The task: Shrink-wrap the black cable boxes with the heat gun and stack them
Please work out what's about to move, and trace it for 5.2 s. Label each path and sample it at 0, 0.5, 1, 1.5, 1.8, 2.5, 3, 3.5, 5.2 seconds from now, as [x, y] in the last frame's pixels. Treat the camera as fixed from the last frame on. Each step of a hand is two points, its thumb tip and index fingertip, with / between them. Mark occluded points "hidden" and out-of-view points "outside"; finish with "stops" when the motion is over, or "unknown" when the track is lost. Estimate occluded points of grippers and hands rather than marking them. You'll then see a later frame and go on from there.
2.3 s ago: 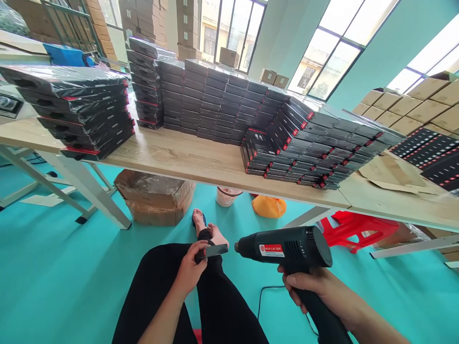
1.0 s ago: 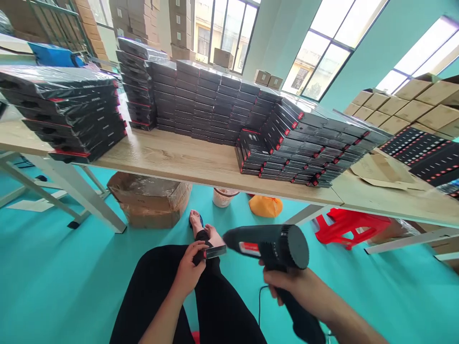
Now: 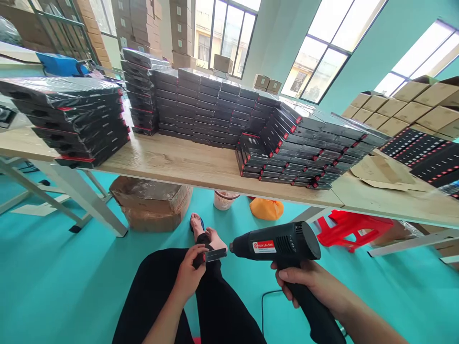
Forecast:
black heat gun: [282, 243] [273, 234] [255, 297] [242, 234] [258, 254] [273, 263] [271, 262] [252, 291] hidden
black cable box: [212, 256] [203, 271] [197, 266] [189, 280] [197, 272] [183, 251] [186, 263] [190, 276] [252, 145]
black cable box: [63, 89] [63, 89] [63, 89] [63, 89] [63, 89] [63, 89] [63, 89] [63, 89] outside
left hand: [203, 262]/[208, 251] [198, 259]/[203, 250] [189, 251]/[192, 248] [187, 251]/[195, 247] [191, 252]/[196, 246] [168, 243]/[178, 234] unknown
right hand: [278, 274]/[272, 273] [264, 263]/[260, 262] outside [242, 265]/[238, 264] [257, 292]/[253, 288] [264, 299]/[260, 301] [272, 291]/[264, 292] [274, 337]/[275, 330] [192, 229]/[185, 205]

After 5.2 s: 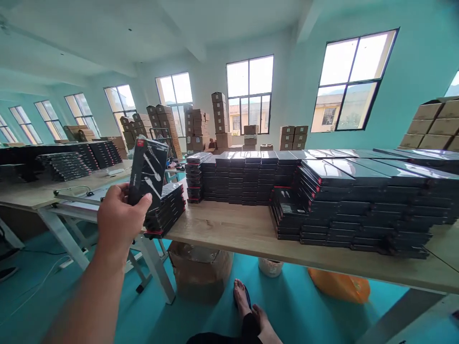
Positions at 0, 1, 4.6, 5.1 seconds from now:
black cable box: [148, 173] outside outside outside
left hand: [150, 192]/[138, 185] outside [236, 343]/outside [213, 334]/[227, 318]
right hand: [232, 308]/[226, 275] outside outside unknown

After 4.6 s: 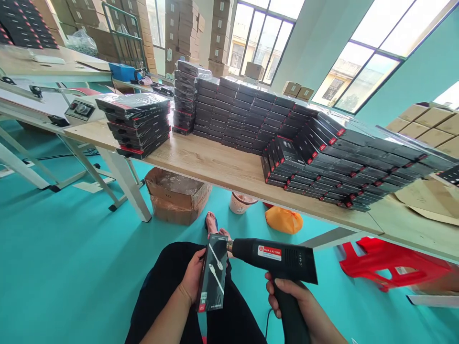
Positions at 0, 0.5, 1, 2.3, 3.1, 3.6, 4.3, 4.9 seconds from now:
black heat gun: [281, 259] hidden hidden [260, 264] [258, 265] [269, 241] [266, 287] [268, 280]
black cable box: [213, 272] [202, 253] [210, 262] [211, 274] [213, 267] [215, 268] [211, 265] [189, 239]
left hand: [209, 249]/[222, 251] [189, 243]/[202, 234] [200, 244]/[215, 238] [210, 252]/[215, 251] [211, 249]/[214, 250] [211, 249]/[220, 247] [206, 246]/[217, 242] [177, 236]/[185, 224]

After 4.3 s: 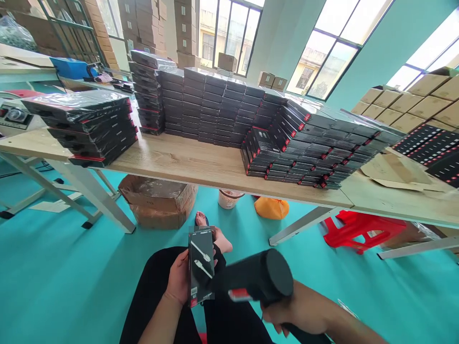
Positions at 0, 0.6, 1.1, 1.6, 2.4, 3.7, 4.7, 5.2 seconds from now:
black heat gun: [255, 278] [255, 272] [252, 271] [255, 258] [274, 269] [260, 291] [262, 239] [235, 280]
black cable box: [202, 267] [177, 245] [183, 245] [182, 243] [191, 255] [200, 265] [196, 276] [200, 263]
left hand: [195, 249]/[206, 242] [162, 244]/[171, 231] [165, 244]/[173, 232] [164, 244]/[173, 230] [183, 252]/[183, 246] [193, 251]/[196, 248] [199, 248]/[212, 249] [193, 247]/[207, 245]
right hand: [271, 315]/[271, 314] [256, 306]/[247, 300] [243, 306]/[242, 307] [249, 294]/[245, 291] [277, 303]/[271, 306] [280, 340]/[282, 334] [260, 259]/[253, 260] [246, 312]/[246, 309]

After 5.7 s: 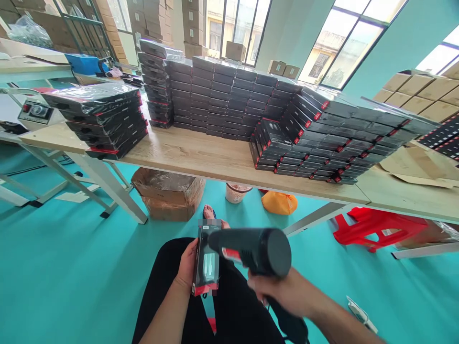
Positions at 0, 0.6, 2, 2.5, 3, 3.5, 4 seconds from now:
black heat gun: [250, 270] [259, 267] [278, 264] [282, 269] [288, 265] [275, 268] [269, 224]
black cable box: [207, 258] [206, 256] [187, 243] [192, 247] [196, 245] [206, 255] [215, 268]
left hand: [200, 241]/[209, 239] [197, 240]/[210, 235] [178, 240]/[187, 223] [182, 242]/[189, 229] [186, 243]/[191, 229] [198, 247]/[199, 243] [210, 254]/[214, 246]

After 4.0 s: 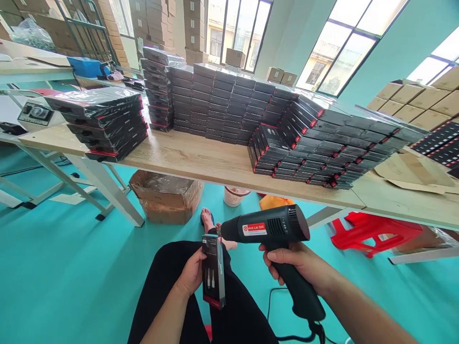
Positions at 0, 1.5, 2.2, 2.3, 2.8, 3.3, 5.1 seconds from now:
black heat gun: [269, 227] [224, 272] [209, 266] [210, 264] [165, 322] [177, 309] [176, 299]
black cable box: [213, 270] [267, 143] stops
black cable box: [96, 98] [122, 308] outside outside outside outside outside
left hand: [209, 256]/[213, 248] [123, 316]/[131, 292] unknown
right hand: [267, 255]/[262, 253] [227, 313]/[217, 312] [215, 296]/[208, 300] [214, 295]/[208, 298] outside outside/[178, 343] outside/[181, 331]

